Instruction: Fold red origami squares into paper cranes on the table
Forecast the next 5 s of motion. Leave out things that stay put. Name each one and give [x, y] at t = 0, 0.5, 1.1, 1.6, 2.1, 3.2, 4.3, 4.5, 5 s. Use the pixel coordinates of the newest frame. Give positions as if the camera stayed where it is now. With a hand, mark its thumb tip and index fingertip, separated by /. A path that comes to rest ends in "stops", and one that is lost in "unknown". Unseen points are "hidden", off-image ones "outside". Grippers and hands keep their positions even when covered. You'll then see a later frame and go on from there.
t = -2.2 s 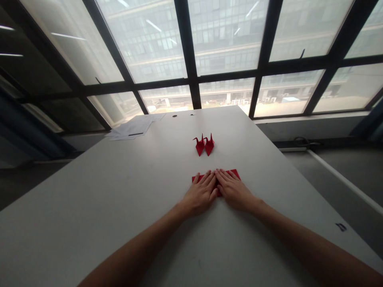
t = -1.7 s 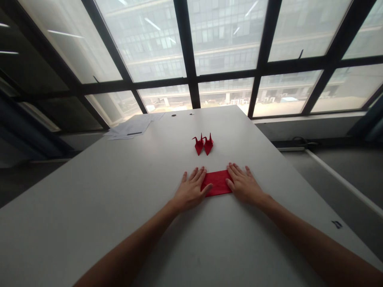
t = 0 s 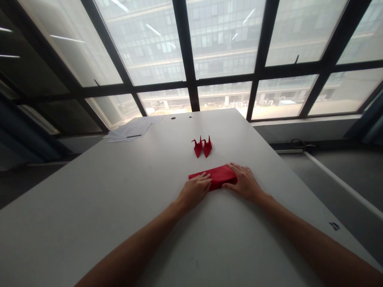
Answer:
red origami paper sheet: [217, 177] [217, 183] [218, 180] [222, 180] [218, 186] [212, 184] [220, 182] [215, 172] [225, 196]
left hand: [210, 184]/[215, 182] [199, 169]/[201, 170] [215, 190]/[215, 175] [215, 190]/[220, 178] [196, 168]/[196, 159] [210, 183]/[207, 170] [182, 163]/[196, 166] [170, 162]/[183, 161] [204, 175]/[209, 171]
right hand: [224, 183]/[227, 164] [229, 176]/[230, 167] [235, 171]/[239, 165] [239, 170]/[240, 170] [241, 165]/[222, 174] [215, 191]/[216, 175] [226, 176]/[216, 174] [222, 161]/[214, 155] [252, 201]/[235, 199]

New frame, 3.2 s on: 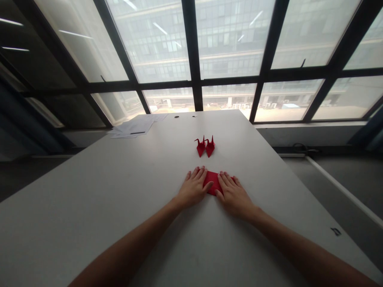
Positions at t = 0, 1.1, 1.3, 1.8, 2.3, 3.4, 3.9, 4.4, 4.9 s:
red origami paper sheet: [213, 183] [221, 182] [217, 172] [227, 196] [225, 186] [226, 187] [227, 187] [226, 182] [226, 188]
left hand: [212, 183]/[209, 170] [185, 161]/[199, 165] [174, 159]/[186, 159] [207, 174]/[212, 171] [218, 192]/[219, 174] [218, 191]/[220, 173] [217, 190]/[220, 174] [213, 179]/[217, 177] [217, 186]/[218, 186]
right hand: [217, 191]/[218, 175] [228, 176]/[218, 174] [225, 162]/[217, 155] [253, 202]/[237, 199] [234, 192]/[230, 175] [236, 187]/[231, 176] [235, 187]/[232, 180] [241, 178]/[234, 178] [240, 180]/[233, 182]

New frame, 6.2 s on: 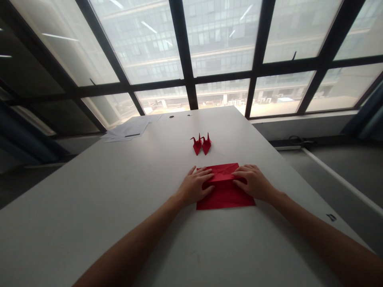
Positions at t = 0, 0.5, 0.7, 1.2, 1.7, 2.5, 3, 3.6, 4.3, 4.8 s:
red origami paper sheet: [224, 184] [223, 191] [224, 191] [222, 180] [223, 183] [224, 186] [225, 189] [223, 194] [224, 192] [222, 197]
left hand: [214, 188]/[217, 174] [215, 193]/[220, 175] [215, 190]/[218, 177] [212, 179]/[213, 179] [212, 182]/[216, 180] [217, 198]/[217, 171] [218, 194]/[215, 169] [218, 195]/[219, 172] [218, 193]/[223, 186] [217, 193]/[221, 192]
right hand: [234, 181]/[231, 178] [233, 191]/[225, 175] [234, 190]/[224, 177] [240, 173]/[233, 174] [240, 174]/[232, 175] [233, 192]/[229, 169] [231, 192]/[227, 170] [228, 199]/[223, 172] [229, 189]/[221, 175] [232, 185]/[224, 187]

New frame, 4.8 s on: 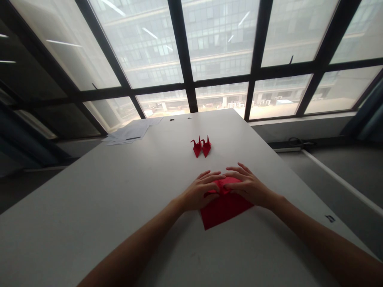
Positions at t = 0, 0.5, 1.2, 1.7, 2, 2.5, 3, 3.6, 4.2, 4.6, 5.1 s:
red origami paper sheet: [223, 199] [223, 194] [220, 179] [221, 177] [222, 178] [224, 178] [222, 178] [217, 186] [222, 189] [224, 185] [226, 187]
left hand: [218, 195]/[222, 194] [217, 191]/[218, 192] [211, 178]/[211, 178] [212, 179]/[212, 179] [213, 180]/[213, 180] [213, 181]/[214, 182] [212, 178]/[211, 181] [213, 181]/[213, 180] [218, 180]/[216, 171] [219, 181]/[216, 171] [224, 195]/[230, 181]
right hand: [232, 187]/[224, 189] [231, 181]/[228, 165] [232, 176]/[227, 173] [230, 180]/[226, 175] [230, 179]/[227, 175] [229, 182]/[228, 174] [231, 179]/[225, 173] [224, 190]/[221, 178] [228, 184]/[225, 177] [231, 177]/[231, 168] [233, 183]/[230, 179]

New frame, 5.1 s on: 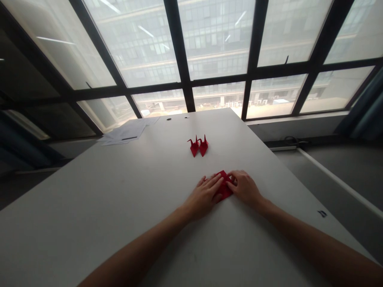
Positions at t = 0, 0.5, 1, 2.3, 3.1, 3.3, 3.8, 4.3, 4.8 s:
red origami paper sheet: [223, 186] [221, 186] [222, 188] [223, 182] [220, 186] [220, 184] [223, 177] [222, 182] [221, 184]
left hand: [220, 193]/[227, 180] [223, 199]/[225, 180] [222, 198]/[225, 178] [215, 185]/[220, 181] [212, 184]/[215, 171] [223, 200]/[225, 179] [217, 188]/[211, 171] [221, 195]/[219, 177] [222, 197]/[229, 184]
right hand: [229, 181]/[227, 178] [226, 185]/[220, 173] [227, 187]/[219, 175] [231, 185]/[224, 175] [225, 191]/[219, 178] [228, 188]/[220, 177] [230, 183]/[229, 173] [226, 189]/[222, 175] [227, 188]/[220, 177]

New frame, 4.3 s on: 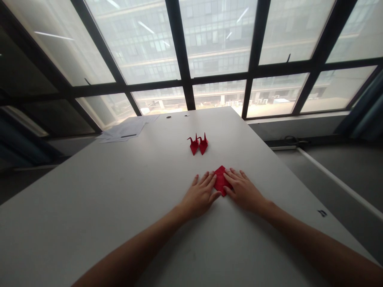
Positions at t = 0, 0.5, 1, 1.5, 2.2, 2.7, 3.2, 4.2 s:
left hand: [220, 193]/[219, 176] [221, 196]/[228, 183] [220, 196]/[228, 186] [221, 196]/[223, 191] [218, 193]/[219, 190] [218, 190]/[220, 189] [214, 186]/[218, 183] [213, 187]/[222, 184]
right hand: [225, 188]/[222, 174] [226, 187]/[220, 176] [229, 183]/[223, 173] [234, 178]/[227, 171] [228, 198]/[227, 192] [228, 190]/[227, 191] [228, 182]/[226, 184] [227, 185]/[222, 180]

